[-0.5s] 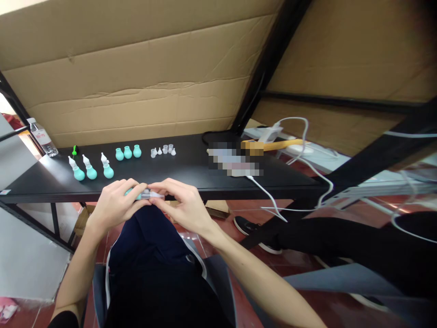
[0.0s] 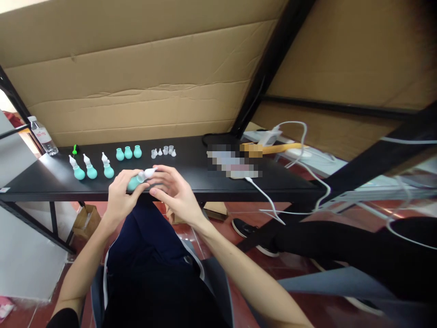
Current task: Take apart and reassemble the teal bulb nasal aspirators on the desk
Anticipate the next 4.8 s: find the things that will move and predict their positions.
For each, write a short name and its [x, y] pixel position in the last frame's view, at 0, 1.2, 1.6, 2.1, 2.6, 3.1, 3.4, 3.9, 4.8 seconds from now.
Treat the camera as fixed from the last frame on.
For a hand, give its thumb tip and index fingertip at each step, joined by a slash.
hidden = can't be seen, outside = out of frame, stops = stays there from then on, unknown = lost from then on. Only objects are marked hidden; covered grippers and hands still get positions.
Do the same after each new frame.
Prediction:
teal bulb nasal aspirator: [135, 182] [119, 166] stops
teal aspirator bulb: [137, 152] [138, 152] [140, 151] [134, 173] [135, 174] [136, 175] [135, 181] [139, 184] [145, 187]
clear plastic chamber: [154, 156] [154, 156] [154, 156] [154, 156] [153, 156] [142, 165] [138, 172] [143, 179] [148, 184]
left hand: [144, 182]/[142, 175] [146, 188]/[143, 191] [140, 179]/[140, 174] [138, 179]/[135, 172] [138, 181]/[137, 171] [138, 182]/[137, 175] [140, 180]/[138, 180] [145, 182]/[140, 184] [151, 191]/[146, 186]
right hand: [148, 192]/[151, 171] [141, 148]/[136, 146] [143, 149]/[141, 149] [148, 148]/[148, 147] [151, 157]/[151, 157] [143, 163]/[142, 161] [141, 172]/[140, 170] [142, 179]/[143, 181] [146, 188]/[153, 188]

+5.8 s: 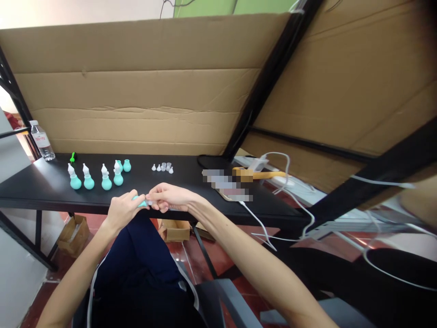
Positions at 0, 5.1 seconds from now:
teal aspirator bulb: [141, 202] [109, 224]
clear plastic chamber: [148, 200] [119, 218]
white nozzle tip: [171, 170] [174, 185]
left hand: [145, 204]/[142, 202] [150, 221]/[131, 218]
right hand: [142, 203]/[151, 208] [175, 186]/[175, 184]

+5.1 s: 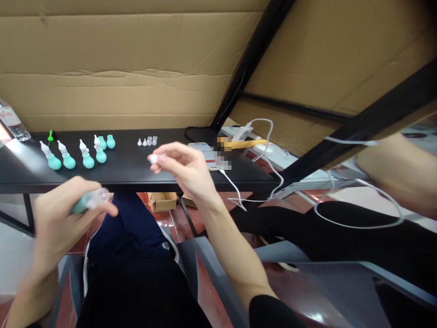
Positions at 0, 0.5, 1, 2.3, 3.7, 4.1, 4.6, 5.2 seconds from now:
teal aspirator bulb: [82, 203] [117, 193] [120, 193] [113, 157] stops
teal aspirator bulb: [111, 142] [111, 142] [111, 142] [111, 142] [114, 172] [128, 183] [129, 185] [122, 181]
clear plastic chamber: [98, 197] [127, 190] [128, 190] [111, 148] stops
white nozzle tip: [153, 159] [135, 188] [134, 189] [111, 141] stops
white nozzle tip: [145, 143] [145, 143] [145, 143] [145, 143] [146, 143] [137, 184] [136, 185] [159, 143]
left hand: [125, 196]/[108, 195] [132, 189]/[120, 194] [134, 189]/[122, 196] [82, 160]/[83, 171] [112, 179]/[116, 168] [128, 189]/[134, 182] [134, 187]/[130, 188] [130, 182]/[126, 180]
right hand: [153, 159]/[153, 158] [138, 189]/[131, 186] [133, 191]/[131, 192] [125, 140]/[116, 136] [147, 140]/[147, 143] [136, 180]/[140, 184] [130, 189]/[132, 182] [156, 142]/[154, 144]

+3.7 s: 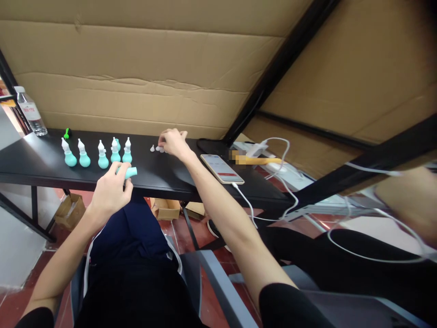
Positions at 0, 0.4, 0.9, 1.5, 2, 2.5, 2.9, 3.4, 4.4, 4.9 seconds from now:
teal aspirator bulb: [128, 172] [142, 185] [143, 187] [137, 183] [135, 182] [134, 179] [145, 190] [145, 188] [147, 192] [144, 176]
white nozzle tip: [158, 148] [153, 186] [153, 188] [177, 149] [170, 141] [176, 143] [172, 183] [165, 188] [162, 190] [166, 164]
clear plastic chamber: [172, 147] [172, 147] [172, 147] [172, 147] [168, 148] [169, 148] [160, 186] [154, 187] [154, 191] [157, 169]
left hand: [126, 178]/[130, 168] [142, 190]/[149, 185] [148, 189]/[143, 189] [145, 183]/[139, 182] [142, 182]/[137, 182] [142, 180]/[137, 181] [158, 191]/[152, 186] [155, 190]/[144, 186] [150, 191]/[141, 191] [146, 183]/[139, 165]
right hand: [161, 145]/[160, 148] [155, 182]/[156, 187] [149, 190]/[149, 184] [174, 147]/[171, 149] [173, 141]/[165, 142] [170, 147]/[168, 145] [164, 185]/[161, 181] [160, 187]/[154, 184] [154, 192]/[151, 184] [152, 168]/[152, 164]

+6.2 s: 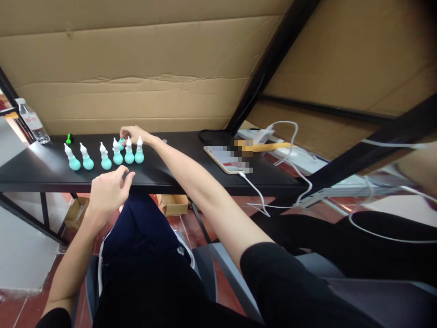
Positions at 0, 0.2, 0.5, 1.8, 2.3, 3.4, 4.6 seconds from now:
teal aspirator bulb: [122, 143] [129, 128] [135, 166] [145, 188] [146, 192] [138, 187] [148, 192]
clear plastic chamber: [166, 145] [166, 145] hidden [151, 188] [151, 192] [145, 183] [152, 190]
white nozzle tip: [156, 146] [156, 146] [156, 146] [156, 146] [156, 146] [154, 144] [159, 188]
left hand: [130, 173]/[127, 179] [131, 173]/[128, 177] [138, 172]/[126, 151] [145, 188]/[140, 190] [143, 191]/[137, 193] [141, 185]/[133, 187] [149, 189]/[139, 197]
right hand: [126, 144]/[121, 140] [133, 128]/[131, 125] [135, 157]/[138, 150] [154, 190]/[150, 188] [149, 195]/[150, 192] [154, 145]/[150, 141] [154, 192]/[161, 188]

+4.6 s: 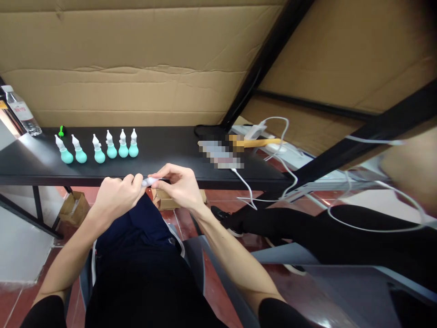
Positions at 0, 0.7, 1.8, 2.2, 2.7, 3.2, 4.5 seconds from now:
teal aspirator bulb: [139, 184] [138, 184] [137, 187] [138, 193] [133, 202] [133, 200] [141, 135]
clear plastic chamber: [145, 183] [144, 183] [143, 186] [145, 192] [143, 201] [141, 197] [143, 127]
white nozzle tip: [151, 181] [149, 181] [149, 185] [153, 190] [153, 202] [151, 193] [145, 121]
left hand: [142, 182]/[131, 191] [142, 183]/[130, 192] [132, 186]/[127, 194] [143, 191]/[130, 198] [154, 213]/[142, 216] [153, 197]/[133, 210] [129, 175]/[125, 175]
right hand: [145, 184]/[153, 181] [145, 180]/[152, 180] [142, 187]/[153, 194] [146, 199]/[151, 197] [153, 213]/[154, 209] [146, 199]/[149, 198] [142, 125]/[140, 122]

